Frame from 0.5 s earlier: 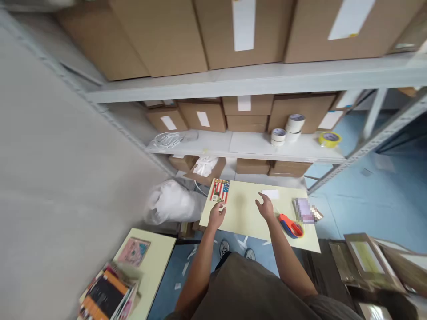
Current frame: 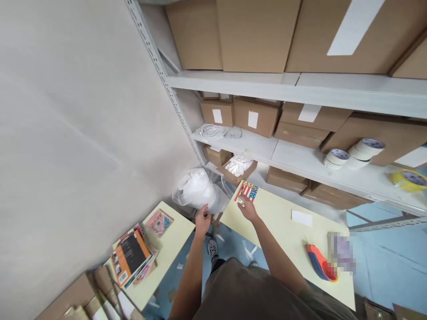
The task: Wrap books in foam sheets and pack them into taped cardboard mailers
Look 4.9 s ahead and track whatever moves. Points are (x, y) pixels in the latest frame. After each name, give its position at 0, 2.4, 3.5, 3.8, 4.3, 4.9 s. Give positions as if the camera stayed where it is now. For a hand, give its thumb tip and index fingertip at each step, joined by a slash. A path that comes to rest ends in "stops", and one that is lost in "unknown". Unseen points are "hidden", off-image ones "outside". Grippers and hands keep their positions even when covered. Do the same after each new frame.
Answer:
white foam sheet: hidden (190, 181) (274, 215) (275, 216) (264, 213) (264, 222)
left hand: (210, 212)/(209, 205) (184, 193)/(181, 186) (246, 199)/(249, 199) (247, 204)/(253, 205) (239, 215)/(247, 214) (243, 228)/(247, 219)

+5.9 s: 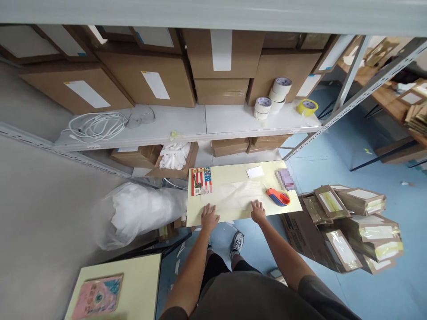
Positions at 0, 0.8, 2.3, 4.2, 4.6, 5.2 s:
book with stars and stripes cover: (202, 180) (196, 181) (213, 198) (231, 197) (217, 201) (227, 196)
white foam sheet: (232, 197) (229, 196) (236, 195) (238, 195) (223, 198) (229, 196)
left hand: (217, 216)/(215, 206) (192, 192)/(193, 186) (205, 205)/(204, 204) unknown
right hand: (252, 213)/(250, 201) (207, 188)/(206, 186) (216, 204)/(217, 197) (236, 199)/(235, 199) (222, 201)/(222, 202) (241, 194)/(238, 200)

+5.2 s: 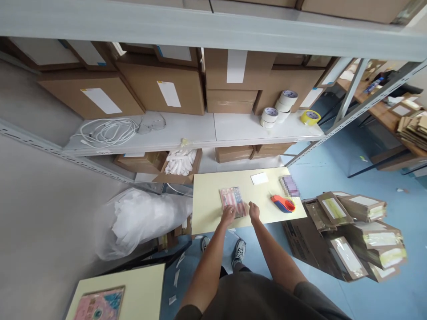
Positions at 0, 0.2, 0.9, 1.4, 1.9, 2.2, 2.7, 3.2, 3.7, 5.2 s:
book with stars and stripes cover: (232, 202) (231, 202) (213, 192) (209, 188) stops
white foam sheet: (234, 202) (232, 202) (213, 192) (209, 188) stops
right hand: (247, 200)/(244, 206) (247, 203)/(243, 205) (219, 195)/(218, 194) (213, 199)/(214, 193) (223, 209)/(219, 197) (214, 241)/(207, 227) outside outside outside outside

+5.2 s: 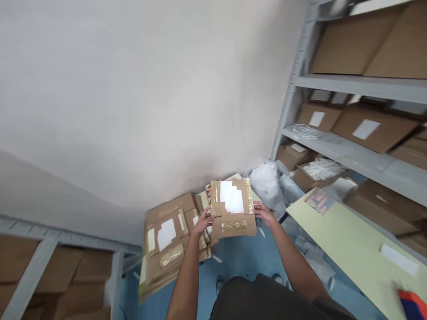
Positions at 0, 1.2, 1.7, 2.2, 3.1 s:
cardboard mailer with white labels: (232, 207) (351, 212) (335, 209) (358, 214) (373, 225)
left hand: (215, 215)/(213, 207) (329, 203)/(327, 198) unknown
right hand: (253, 211)/(252, 204) (372, 235)/(373, 233) (340, 229)/(346, 229) (350, 238)/(355, 227) (380, 242)/(391, 237)

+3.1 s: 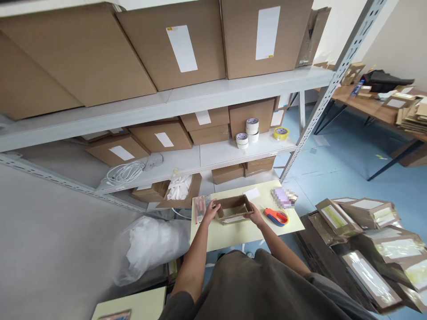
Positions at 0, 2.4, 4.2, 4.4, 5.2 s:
orange and blue tape dispenser: (276, 217) (276, 217) (274, 211) (268, 206) (235, 214)
cardboard mailer with white labels: (234, 210) (230, 212) hidden (235, 216) (233, 220)
right hand: (244, 215)/(244, 202) (240, 211)/(245, 204) (272, 215)/(273, 212) (268, 212)/(269, 207) (235, 218)/(237, 212)

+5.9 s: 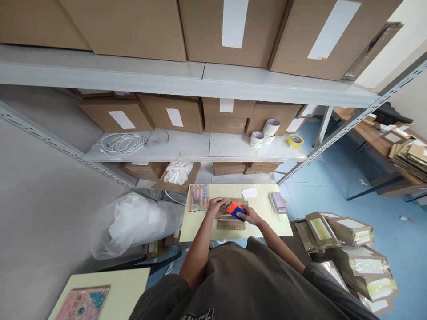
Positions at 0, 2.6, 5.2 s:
orange and blue tape dispenser: (236, 211) (251, 207) (276, 218)
cardboard mailer with white labels: (229, 216) (235, 212) (239, 217)
left hand: (227, 199)/(227, 202) (226, 214)/(225, 197) unknown
right hand: (236, 213)/(237, 212) (249, 211)/(253, 208) (250, 205)/(250, 209)

